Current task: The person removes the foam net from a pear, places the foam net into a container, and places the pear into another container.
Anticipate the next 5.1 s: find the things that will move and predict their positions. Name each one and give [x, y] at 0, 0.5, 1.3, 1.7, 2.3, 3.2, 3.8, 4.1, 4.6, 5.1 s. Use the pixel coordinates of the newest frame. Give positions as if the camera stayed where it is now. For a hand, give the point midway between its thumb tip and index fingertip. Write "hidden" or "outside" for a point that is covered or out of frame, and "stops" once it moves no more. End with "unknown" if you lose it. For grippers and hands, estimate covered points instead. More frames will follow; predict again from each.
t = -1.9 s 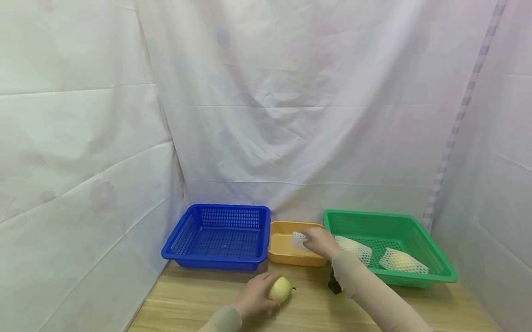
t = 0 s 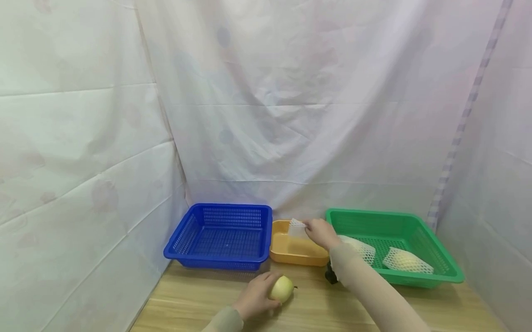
white foam net: [299, 229] [301, 233] [301, 243] stops
right hand: [303, 226] [308, 235] [307, 251] [302, 246] [297, 252] [305, 241] [324, 250] [333, 260] [338, 269] [341, 271]

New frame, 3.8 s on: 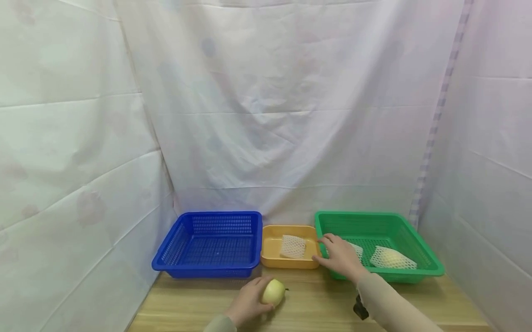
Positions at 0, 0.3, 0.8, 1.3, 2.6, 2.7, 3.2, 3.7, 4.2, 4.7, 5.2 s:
bare yellow pear: [274, 293] [274, 293] [273, 292] [274, 291] [276, 289] [276, 288] [276, 281] [275, 274] [272, 266] [266, 260] [261, 255]
left hand: [274, 295] [274, 295] [274, 296] [274, 295] [277, 290] [277, 288] [276, 282] [276, 277] [273, 269] [267, 262] [262, 257]
right hand: [315, 252] [323, 261] [329, 270] stops

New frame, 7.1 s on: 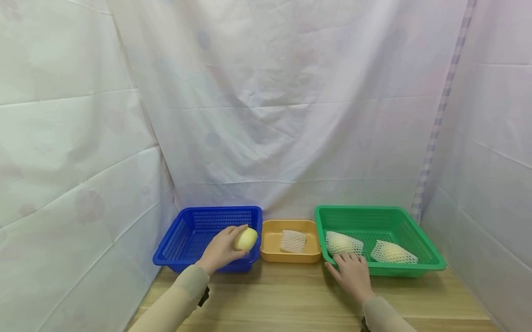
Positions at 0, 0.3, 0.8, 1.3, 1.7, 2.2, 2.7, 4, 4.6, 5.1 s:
bare yellow pear: [245, 240] [244, 237] [244, 228] [242, 226] [240, 227] [238, 231] [237, 236] [240, 244] stops
left hand: [247, 241] [246, 238] [247, 229] [245, 227] [242, 227] [240, 231] [239, 237] [241, 247] stops

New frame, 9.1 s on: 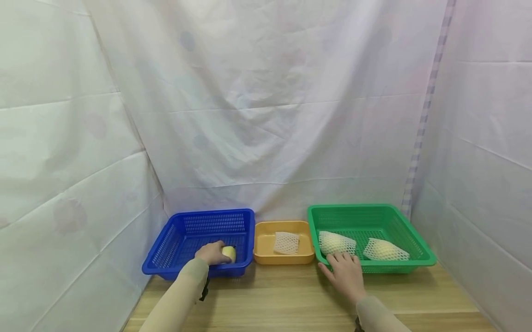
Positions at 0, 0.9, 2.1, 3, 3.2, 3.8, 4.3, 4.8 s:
left hand: [227, 256] [226, 255] [227, 247] [246, 260] [247, 265] stops

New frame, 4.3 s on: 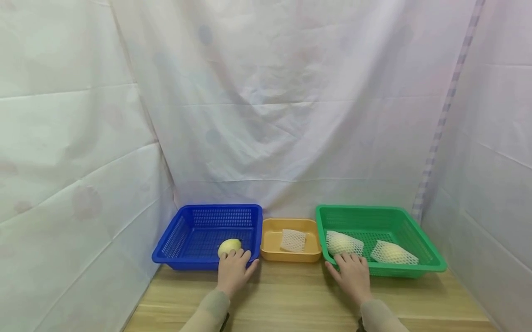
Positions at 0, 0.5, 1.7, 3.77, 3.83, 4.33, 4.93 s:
right hand: [331, 266] [331, 265] [359, 239] [387, 253] stops

